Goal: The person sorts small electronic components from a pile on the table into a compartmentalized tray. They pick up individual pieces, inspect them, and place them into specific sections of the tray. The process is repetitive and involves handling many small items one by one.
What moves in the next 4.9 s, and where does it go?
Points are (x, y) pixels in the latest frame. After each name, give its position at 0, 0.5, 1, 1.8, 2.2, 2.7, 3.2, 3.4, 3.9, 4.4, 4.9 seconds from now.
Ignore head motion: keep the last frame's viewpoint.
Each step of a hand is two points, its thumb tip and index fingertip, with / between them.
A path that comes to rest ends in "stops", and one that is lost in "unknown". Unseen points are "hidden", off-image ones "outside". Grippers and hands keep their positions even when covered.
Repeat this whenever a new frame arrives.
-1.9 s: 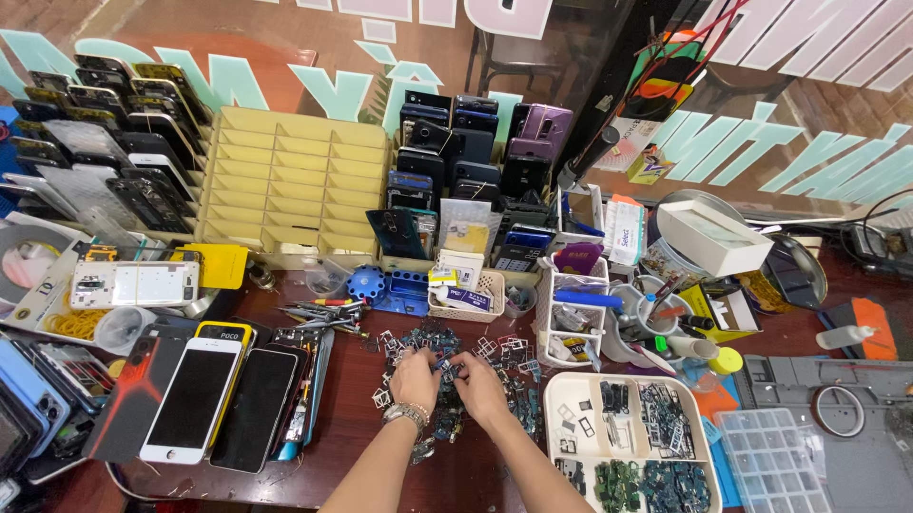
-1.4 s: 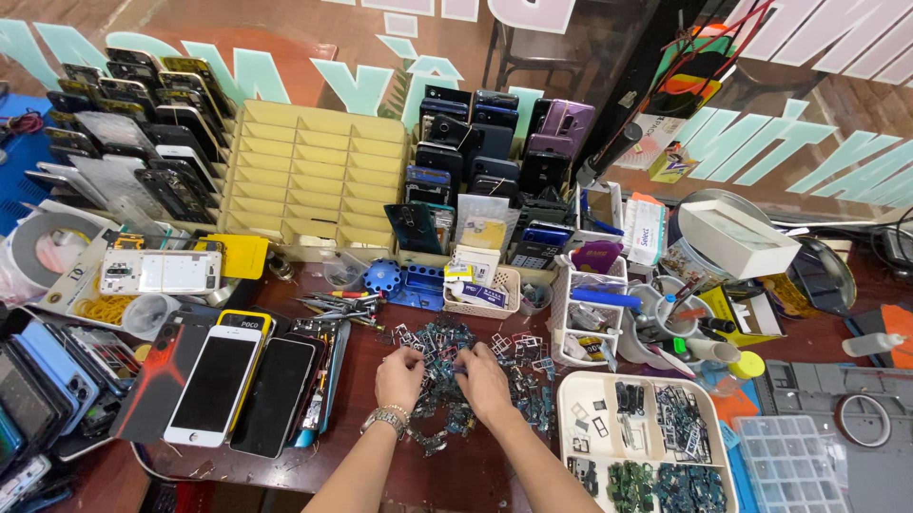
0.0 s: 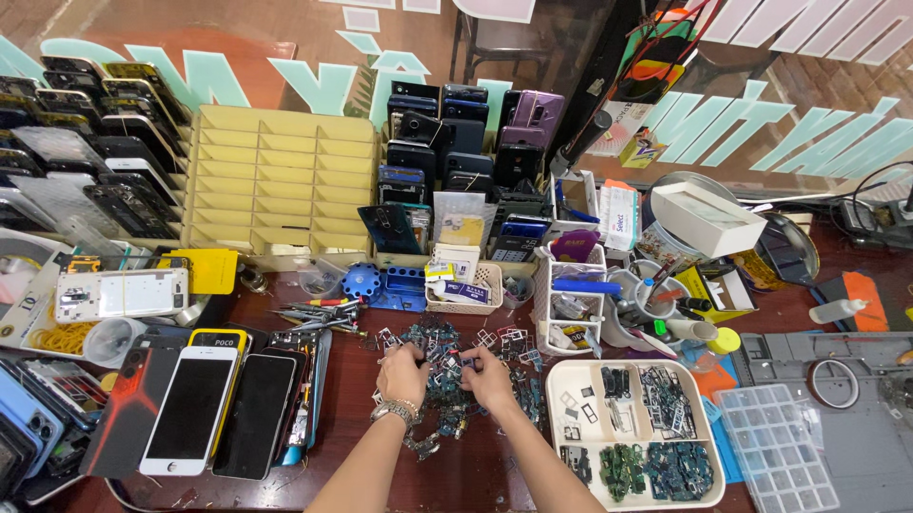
dark SIM tray with purple edge: (469, 363) (467, 364) (470, 366) (565, 393) (583, 394) (626, 405) (631, 398) hidden hidden hidden hidden
left hand: (427, 367)/(419, 357) (447, 368)/(444, 347) (456, 365)/(453, 360) (543, 403)/(541, 401) (583, 402)/(580, 399) (625, 409)/(621, 407) (607, 393)/(604, 390) (606, 391)/(606, 393) (552, 371)/(557, 372) (473, 371)/(478, 370) (363, 381)/(360, 376)
right hand: (466, 369)/(463, 357) (465, 370)/(462, 359) (476, 371)/(471, 361) (569, 397)/(571, 385) (592, 398)/(598, 395) (631, 404)/(631, 404) (636, 408)/(640, 402) (637, 395)/(644, 390) (570, 378)/(570, 374) (494, 384)/(493, 380) (416, 385)/(414, 379)

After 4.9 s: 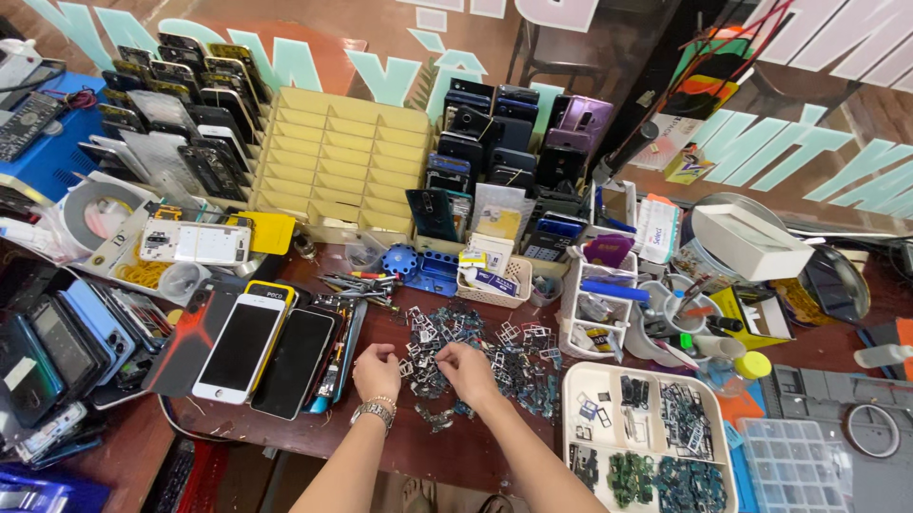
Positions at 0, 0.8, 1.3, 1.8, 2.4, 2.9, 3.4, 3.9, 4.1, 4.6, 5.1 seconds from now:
silver SIM tray: hidden (399, 365) (450, 356) (547, 396) (578, 383) hidden hidden hidden hidden hidden hidden
white SIM tray: hidden hidden hidden hidden hidden hidden hidden (421, 347) (423, 348) (447, 338) (488, 349)
left hand: (391, 354)/(389, 349) (402, 371)/(393, 362) (444, 356)/(447, 352) (543, 389)/(544, 388) (541, 383)/(549, 377) (458, 350)/(459, 350) (413, 349)/(408, 346) (419, 353)/(412, 350) (419, 347)/(414, 345) (441, 340)/(441, 336) (483, 350)/(487, 346)
right hand: (440, 365)/(439, 358) (438, 358)/(444, 356) (456, 360)/(457, 358) (552, 397)/(549, 394) (578, 378)/(579, 375) (484, 358)/(484, 356) (438, 343)/(438, 332) (433, 342)/(438, 335) (438, 336)/(445, 334) (472, 347)/(464, 339) (493, 354)/(495, 352)

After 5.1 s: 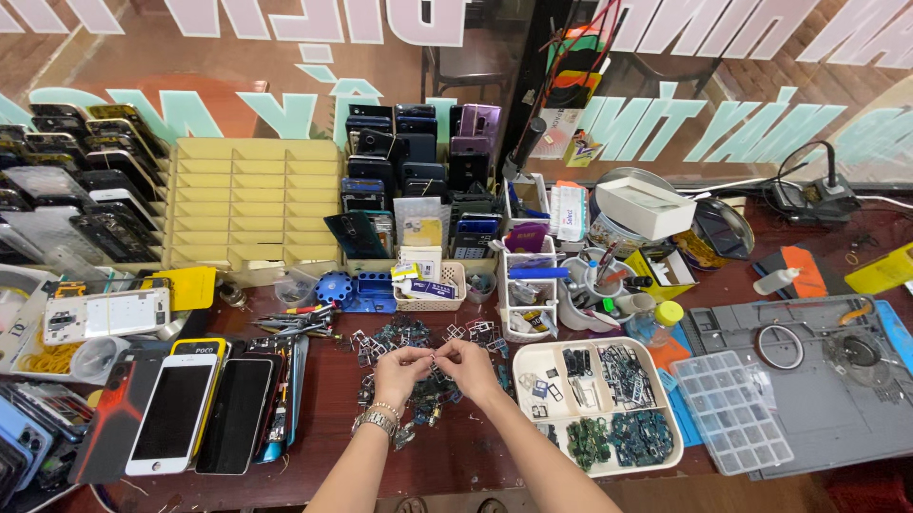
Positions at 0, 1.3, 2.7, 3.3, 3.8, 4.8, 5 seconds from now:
white SIM tray: (432, 356) (469, 359) (473, 359) (486, 366) (516, 375) hidden hidden
left hand: (428, 358)/(432, 354) (461, 359)/(464, 355) (455, 353)/(457, 354) (458, 345)/(457, 346) (511, 369)/(510, 370) (426, 356)/(425, 356) (405, 359)/(404, 357)
right hand: (438, 360)/(439, 357) (479, 353)/(485, 352) (484, 357)/(486, 352) (493, 364)/(492, 366) (522, 370)/(524, 364) (475, 361)/(474, 353) (449, 381)/(447, 369)

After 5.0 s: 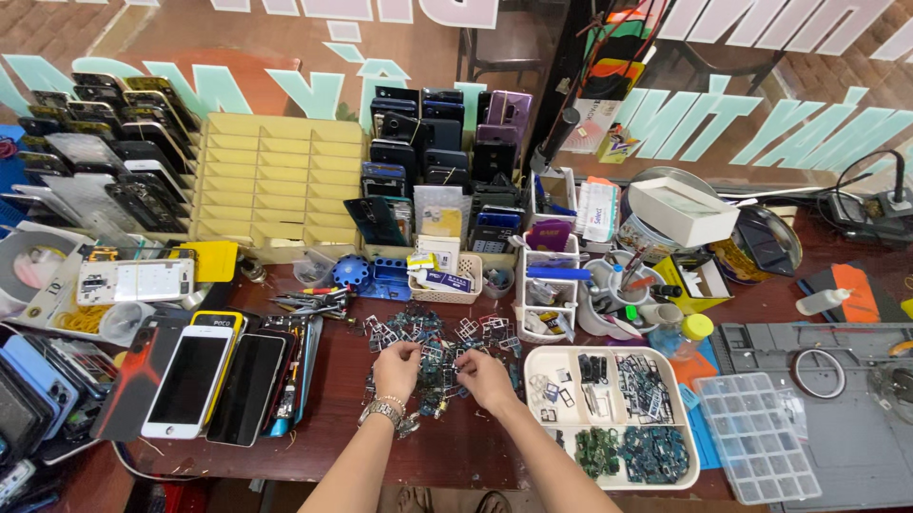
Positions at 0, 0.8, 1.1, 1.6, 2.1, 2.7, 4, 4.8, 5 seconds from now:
thin metal SIM tray frame: hidden hidden (441, 340) (478, 344) (524, 361) (620, 382) hidden hidden hidden
left hand: (417, 349)/(416, 347) (427, 349)/(431, 338) (435, 347)/(433, 342) (468, 345)/(473, 342) (518, 361)/(520, 356) (605, 370)/(606, 367) (469, 345)/(478, 339) (424, 356)/(424, 349) (430, 365)/(421, 351)
right hand: (459, 376)/(459, 363) (471, 353)/(472, 348) (470, 352)/(470, 349) (487, 345)/(491, 333) (532, 361)/(533, 352) (622, 385)/(624, 385) (497, 353)/(499, 349) (433, 359)/(448, 353) (443, 357)/(450, 340)

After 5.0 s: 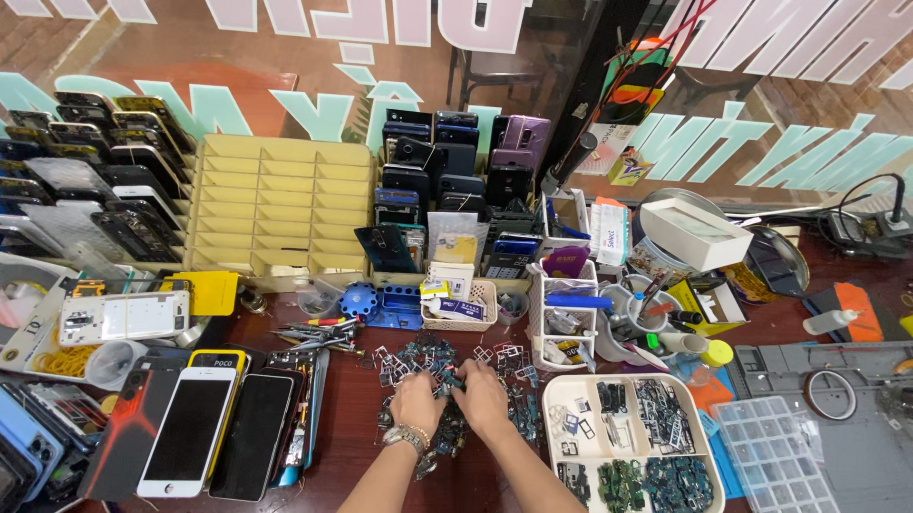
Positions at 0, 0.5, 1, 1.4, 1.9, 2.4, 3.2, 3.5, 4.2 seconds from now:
small blue circuit board: (449, 378) (454, 378) (481, 363) (551, 380) (661, 449) (679, 472) hidden hidden hidden
left hand: (441, 400)/(431, 386) (443, 395)/(438, 387) (473, 370)/(474, 360) (544, 385)/(539, 380) (628, 447)/(625, 438) (636, 454)/(633, 447) (603, 408)/(603, 405) (546, 395)/(546, 392) (406, 372)/(404, 368)
right hand: (455, 392)/(463, 374) (465, 376)/(474, 376) (482, 379)/(488, 375) (552, 396)/(554, 394) (666, 457)/(666, 453) (683, 485)/(690, 473) (614, 419)/(617, 417) (560, 407)/(564, 404) (448, 381)/(452, 375)

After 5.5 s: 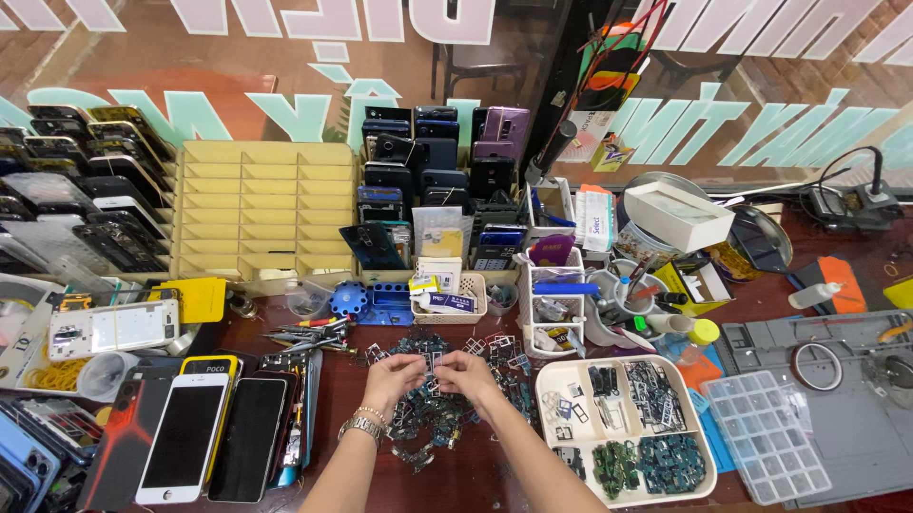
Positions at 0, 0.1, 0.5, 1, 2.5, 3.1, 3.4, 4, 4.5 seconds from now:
light gray SIM tray: (431, 379) (434, 375) (477, 372) (578, 385) hidden hidden hidden hidden hidden
left hand: (420, 363)/(422, 360) (426, 363)/(427, 360) (475, 367)/(475, 366) (573, 379)/(573, 376) (521, 380)/(528, 377) (406, 376)/(403, 372) (408, 383)/(404, 377) (413, 372)/(405, 372) (400, 372)/(397, 373)
right hand: (437, 370)/(436, 366) (442, 370)/(441, 366) (480, 376)/(479, 376) (584, 388)/(583, 386) (540, 377)/(541, 375) (462, 382)/(462, 373) (428, 394)/(431, 383) (417, 389)/(427, 384) (423, 379)/(433, 373)

